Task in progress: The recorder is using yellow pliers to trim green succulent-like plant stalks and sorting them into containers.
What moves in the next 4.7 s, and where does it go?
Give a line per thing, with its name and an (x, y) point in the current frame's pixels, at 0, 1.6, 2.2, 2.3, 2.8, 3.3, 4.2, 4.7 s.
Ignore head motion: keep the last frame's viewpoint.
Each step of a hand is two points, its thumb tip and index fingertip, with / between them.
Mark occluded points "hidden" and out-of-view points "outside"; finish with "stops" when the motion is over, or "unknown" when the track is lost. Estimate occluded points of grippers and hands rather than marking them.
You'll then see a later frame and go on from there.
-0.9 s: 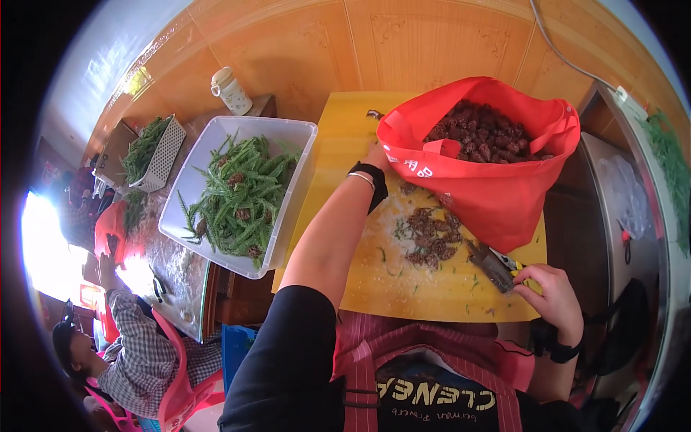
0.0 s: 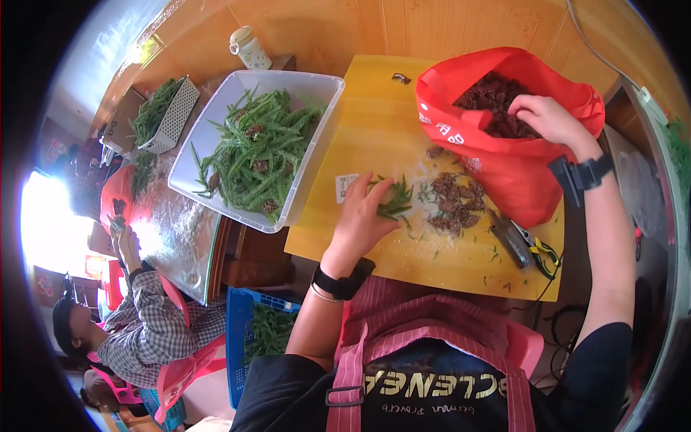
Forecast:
small brown pine cone: hidden (443, 230) (438, 227) (438, 226) (459, 229) (466, 232) (465, 238) (465, 239)
thin piece of wire: hidden hidden hidden hidden (475, 221) (486, 226) (480, 233) (480, 234)
left hand: (394, 224)/(391, 181) (440, 239)/(447, 220) (435, 234)/(438, 215) (437, 235)/(438, 215) (463, 245)/(455, 213) (475, 250)/(460, 218) (451, 242)/(463, 224) (453, 248)/(462, 229)
right hand: (522, 117)/(516, 113) (489, 219)/(493, 210) (493, 196)/(494, 196) (499, 186)/(498, 186) (509, 216)/(506, 209) (503, 225)/(503, 221) (491, 230)/(493, 226) (486, 235)/(488, 229)

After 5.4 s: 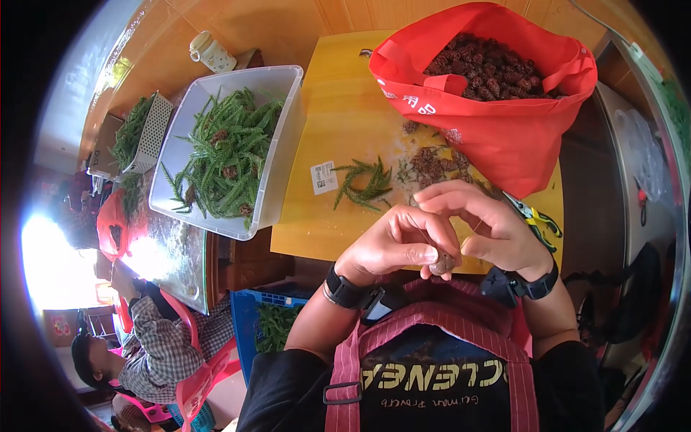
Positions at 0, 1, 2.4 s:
small brown pine cone: (443, 261) (449, 244) (443, 224)
left hand: (433, 255)/(450, 254) (447, 250)/(450, 233) (440, 229)/(441, 217)
right hand: (468, 250)/(438, 215) (459, 241)/(463, 229) (544, 247)/(543, 210)

